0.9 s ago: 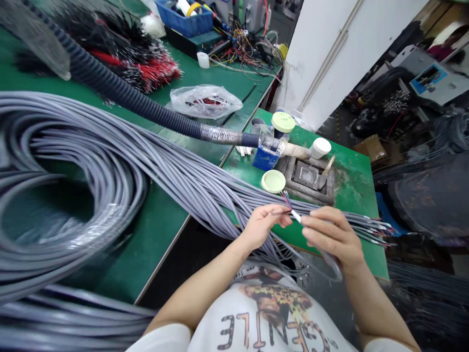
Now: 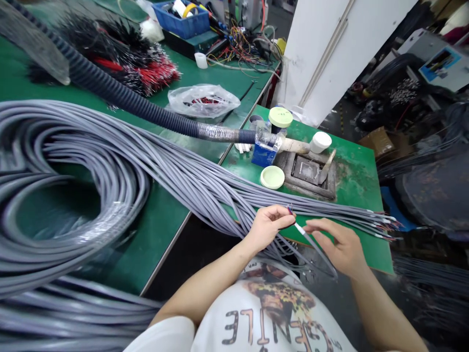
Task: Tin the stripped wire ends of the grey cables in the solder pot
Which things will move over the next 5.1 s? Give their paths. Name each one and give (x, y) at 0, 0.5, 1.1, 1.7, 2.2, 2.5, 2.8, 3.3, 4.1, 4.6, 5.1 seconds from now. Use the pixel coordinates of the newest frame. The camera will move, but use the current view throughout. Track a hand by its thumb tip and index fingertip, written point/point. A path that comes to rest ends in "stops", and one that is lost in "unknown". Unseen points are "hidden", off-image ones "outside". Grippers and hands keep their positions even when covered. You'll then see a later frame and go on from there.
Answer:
grey cable with stripped wire ends: (321, 254) (322, 259) (324, 264) (333, 265) (334, 261) (332, 261) (331, 258) (318, 232) (317, 226) (332, 220) (330, 219)
left hand: (297, 218)/(291, 219) (298, 216)/(293, 217) (300, 216)/(297, 218) (308, 219)/(302, 221) (306, 217)/(303, 213) (303, 215)/(300, 214) (305, 218)/(302, 218) (290, 216)/(293, 215) stops
right hand: (313, 235)/(303, 226) (305, 232)/(300, 235) (308, 232)/(301, 235) (308, 224)/(306, 221) (311, 215)/(309, 218) (311, 212)/(309, 215) (307, 205)/(307, 210) (281, 176)/(291, 181) (278, 174)/(285, 178) (313, 170)/(321, 176) (311, 171)/(317, 176)

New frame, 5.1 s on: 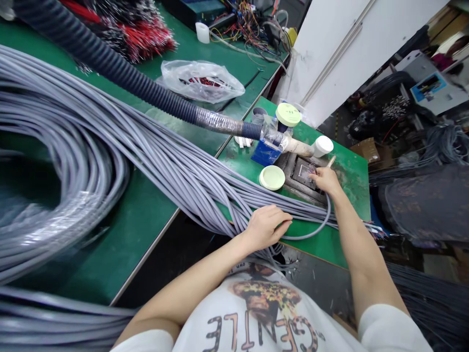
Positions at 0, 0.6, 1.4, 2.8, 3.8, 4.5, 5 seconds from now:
grey cable with stripped wire ends: (323, 225) (343, 249) hidden hidden hidden hidden hidden
left hand: (290, 223)/(292, 221) (288, 223)/(291, 222) (303, 228)/(305, 223) (308, 228)/(300, 227) (302, 233)/(301, 230) (304, 222)/(298, 223) (299, 217)/(300, 215)
right hand: (310, 174)/(315, 180) (348, 200)/(343, 198) (389, 305)/(390, 304) (306, 247)/(302, 254) (309, 243)/(302, 253) (305, 242)/(299, 248) (309, 245)/(301, 253)

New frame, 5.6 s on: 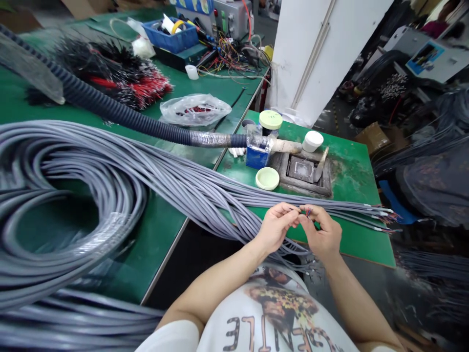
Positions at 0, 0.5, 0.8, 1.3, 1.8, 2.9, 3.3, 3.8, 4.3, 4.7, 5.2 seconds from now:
grey cable with stripped wire ends: (311, 244) (306, 240) (307, 220) (306, 220) (321, 217) (315, 215) (303, 220) (314, 215) (323, 218) (321, 218) (317, 225)
left hand: (298, 212)/(297, 213) (284, 202)/(282, 205) (281, 208)/(282, 209) (281, 208)/(282, 209) (280, 209)/(282, 210) (280, 209)/(282, 210) (280, 208)/(282, 209) (279, 208)/(282, 209) (280, 209)/(281, 210) (280, 209)/(281, 210) (291, 193)/(291, 183)
right hand: (301, 217)/(300, 210) (286, 193)/(288, 201) (276, 172)/(284, 179) (273, 173)/(277, 179) (310, 164)/(312, 170) (295, 165)/(304, 173) (271, 173)/(277, 179) (294, 163)/(302, 171) (310, 165)/(312, 170) (309, 166)/(311, 171) (298, 176)/(308, 190)

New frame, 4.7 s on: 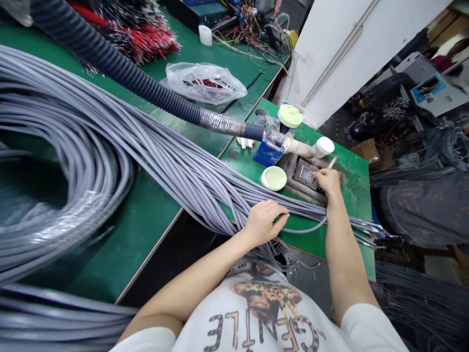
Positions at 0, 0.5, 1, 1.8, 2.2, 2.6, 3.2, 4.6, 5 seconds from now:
grey cable with stripped wire ends: (317, 227) (331, 243) (334, 238) (344, 254) (346, 259) (345, 265) (325, 260) (345, 221) (331, 207)
left hand: (287, 216)/(288, 216) (307, 205)/(307, 192) (306, 201)/(304, 204) (324, 221)/(329, 223) (323, 226)/(327, 226) (328, 228)/(331, 228) (311, 228)/(317, 231) (274, 213)/(279, 208) (276, 213)/(280, 207)
right hand: (315, 173)/(316, 178) (319, 188)/(326, 204) (316, 224)/(309, 226) (327, 215)/(323, 207) (323, 209)/(316, 214) (335, 203)/(329, 206) (319, 217)/(315, 211) (322, 174)/(315, 169) (301, 162)/(297, 162)

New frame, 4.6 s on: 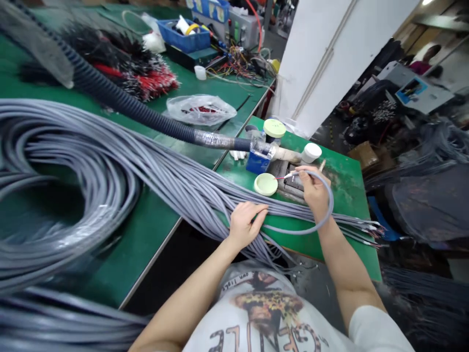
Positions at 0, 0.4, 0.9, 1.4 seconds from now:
grey cable with stripped wire ends: (328, 213) (316, 203) (310, 200) (326, 195)
right hand: (301, 173)/(296, 170) (284, 165)/(282, 166) (278, 164)/(276, 168) (307, 158)/(304, 160)

